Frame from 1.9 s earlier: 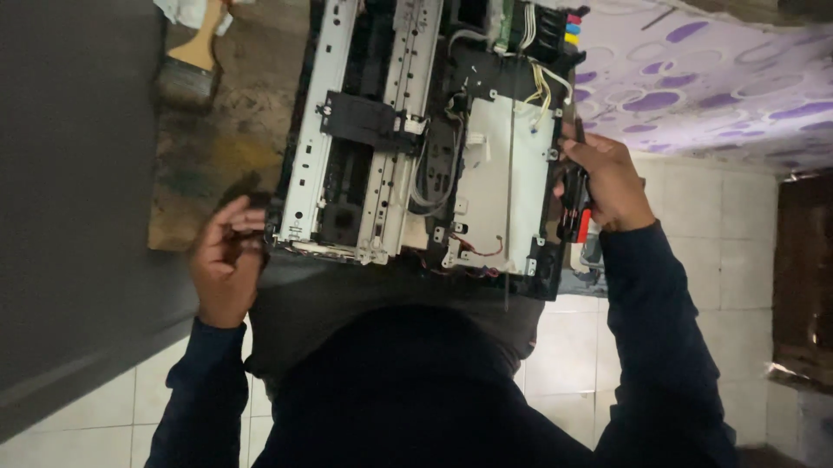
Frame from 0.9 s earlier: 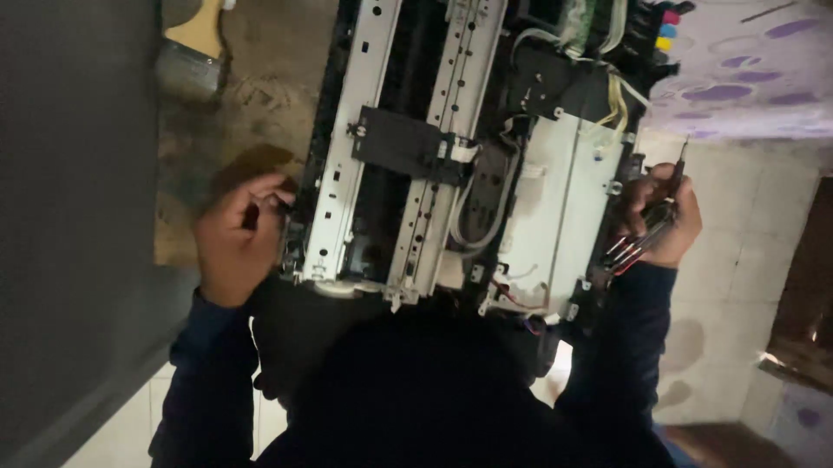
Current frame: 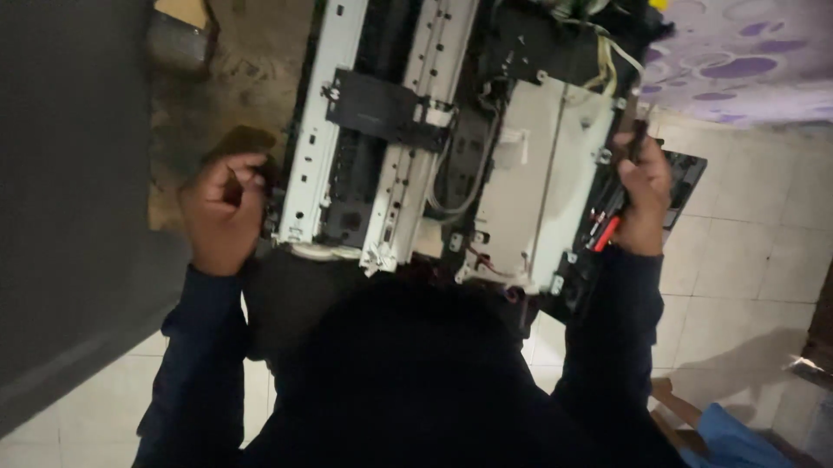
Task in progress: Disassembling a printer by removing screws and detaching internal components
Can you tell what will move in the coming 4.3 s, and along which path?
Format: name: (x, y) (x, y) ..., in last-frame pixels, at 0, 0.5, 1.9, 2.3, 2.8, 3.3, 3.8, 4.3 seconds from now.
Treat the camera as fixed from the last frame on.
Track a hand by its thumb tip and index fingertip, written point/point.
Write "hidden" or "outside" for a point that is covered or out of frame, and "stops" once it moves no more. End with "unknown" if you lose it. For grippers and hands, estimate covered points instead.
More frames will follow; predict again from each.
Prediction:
black and red multi-bit screwdriver: (608, 208) (602, 203) (501, 438) (507, 412) (549, 390) (583, 374) (598, 373) (692, 363)
opened printer chassis: (449, 124) (452, 113) (444, 156) stops
left hand: (249, 176)/(265, 159) (246, 177)/(258, 159) (374, 353)/(394, 308) (385, 307)/(377, 346) (394, 306)/(395, 338) (428, 331)/(402, 373) (444, 322)/(425, 356) (427, 315)/(415, 299)
right hand: (619, 163)/(616, 142) (614, 161)/(625, 127) (471, 445)/(401, 354) (554, 415)/(437, 335) (510, 420)/(465, 314) (486, 419)/(465, 314) (535, 438)/(483, 360) (598, 394)/(545, 323)

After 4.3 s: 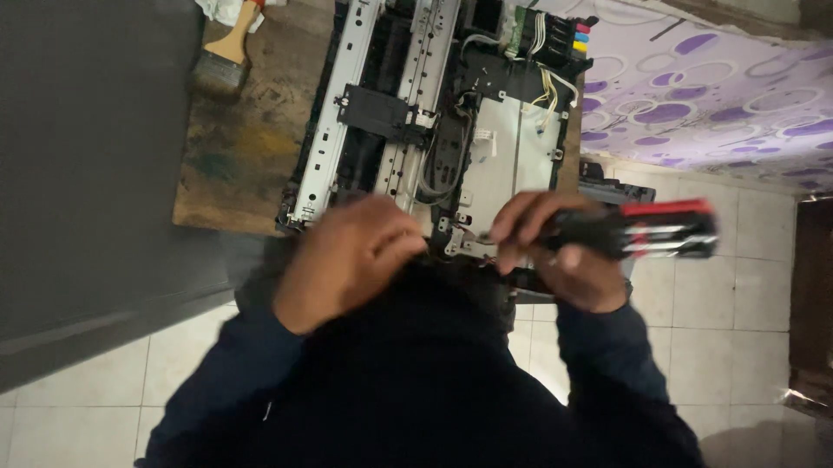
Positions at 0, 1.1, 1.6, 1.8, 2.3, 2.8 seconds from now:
black and red multi-bit screwdriver: (625, 231) (623, 151) (564, 159) (530, 164) (519, 166) (509, 167)
black printer carriage: (377, 112) (378, 159) (364, 156) stops
left hand: (426, 242)/(415, 239) (360, 180)/(377, 139) (369, 223)/(377, 179) (376, 229)/(382, 205) (396, 236)/(387, 219) (391, 241)/(379, 218)
right hand: (561, 263)/(521, 241) (538, 171)/(531, 171) (547, 167)/(567, 196) (519, 176)/(539, 203) (499, 180)/(534, 191) (541, 155)/(570, 147)

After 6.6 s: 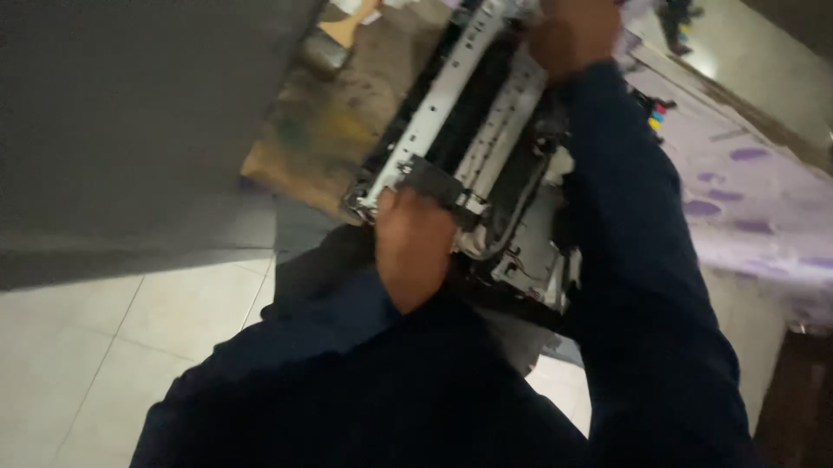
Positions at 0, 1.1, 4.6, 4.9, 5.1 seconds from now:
right hand: (544, 20)/(554, 22) (624, 187)/(626, 191) (576, 240)/(626, 207) (560, 244)/(613, 209) (553, 246)/(596, 211)

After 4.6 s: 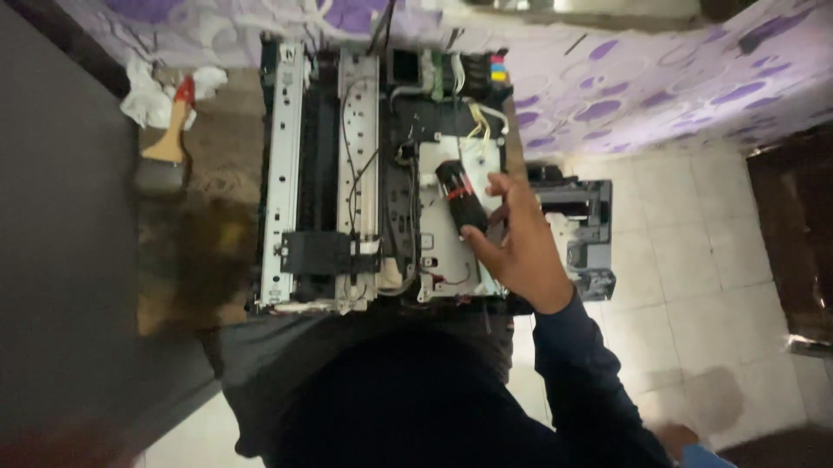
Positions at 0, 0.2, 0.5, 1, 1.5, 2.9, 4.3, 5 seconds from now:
left hand: (202, 405)/(181, 379) (250, 277)/(207, 239) (225, 270)/(177, 237) (220, 259)/(221, 240) (235, 258)/(232, 239) (239, 257)/(240, 239) stops
right hand: (468, 229)/(491, 178) (458, 239)/(482, 185) (456, 243)/(473, 193) (457, 246)/(471, 191) (460, 247)/(473, 190) (460, 246)/(473, 191) (451, 260)/(465, 185) (450, 259)/(463, 184)

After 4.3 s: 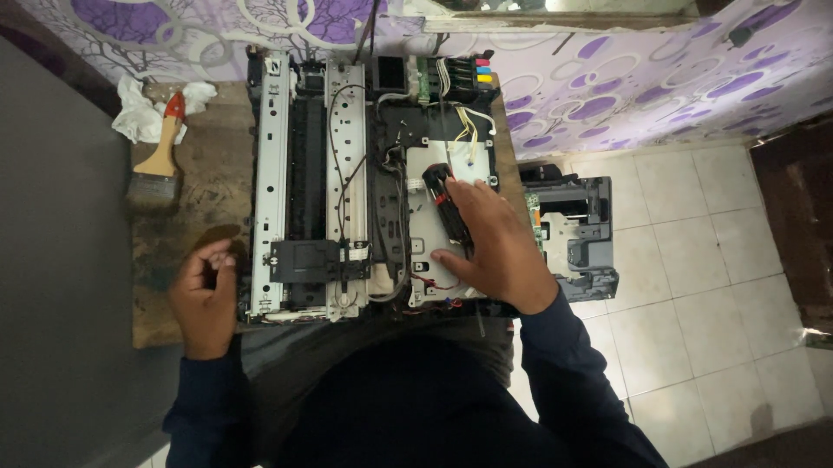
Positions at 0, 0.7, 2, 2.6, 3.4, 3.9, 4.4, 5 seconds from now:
right hand: (436, 257)/(448, 181) (436, 257)/(446, 180) (432, 257)/(455, 169) (431, 264)/(431, 196) (435, 268)/(433, 204) (433, 277)/(435, 196) (438, 266)/(442, 199) (444, 248)/(461, 175)

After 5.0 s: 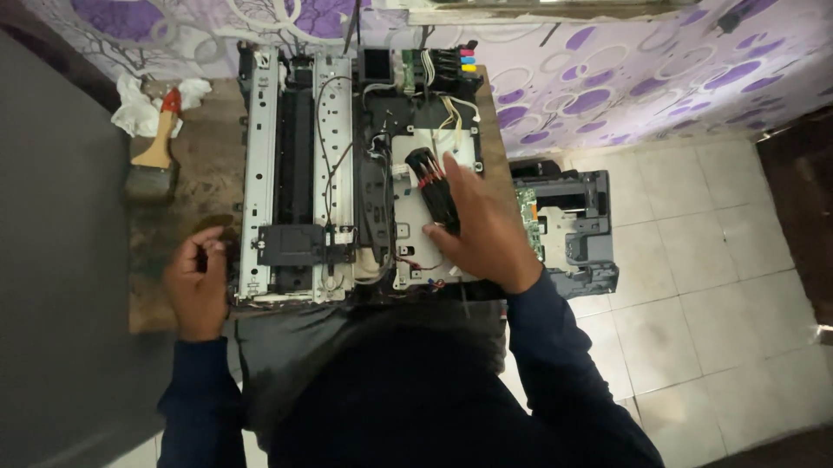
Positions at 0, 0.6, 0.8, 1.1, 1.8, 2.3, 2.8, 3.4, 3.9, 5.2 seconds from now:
left hand: (215, 248)/(220, 232) (215, 252)/(220, 233) (212, 249)/(219, 233) (215, 249)/(222, 233) (203, 238)/(203, 226) (295, 242)/(289, 195) (307, 256)/(312, 216) (219, 233)/(199, 200) (200, 248)/(176, 230) (206, 252)/(182, 233)
right hand: (429, 231)/(443, 157) (424, 238)/(447, 156) (414, 248)/(442, 157) (415, 252)/(433, 164) (418, 236)/(427, 163) (413, 223)/(421, 163) (418, 226)/(426, 158) (414, 223)/(418, 154) (419, 231)/(423, 162) (422, 240)/(412, 188)

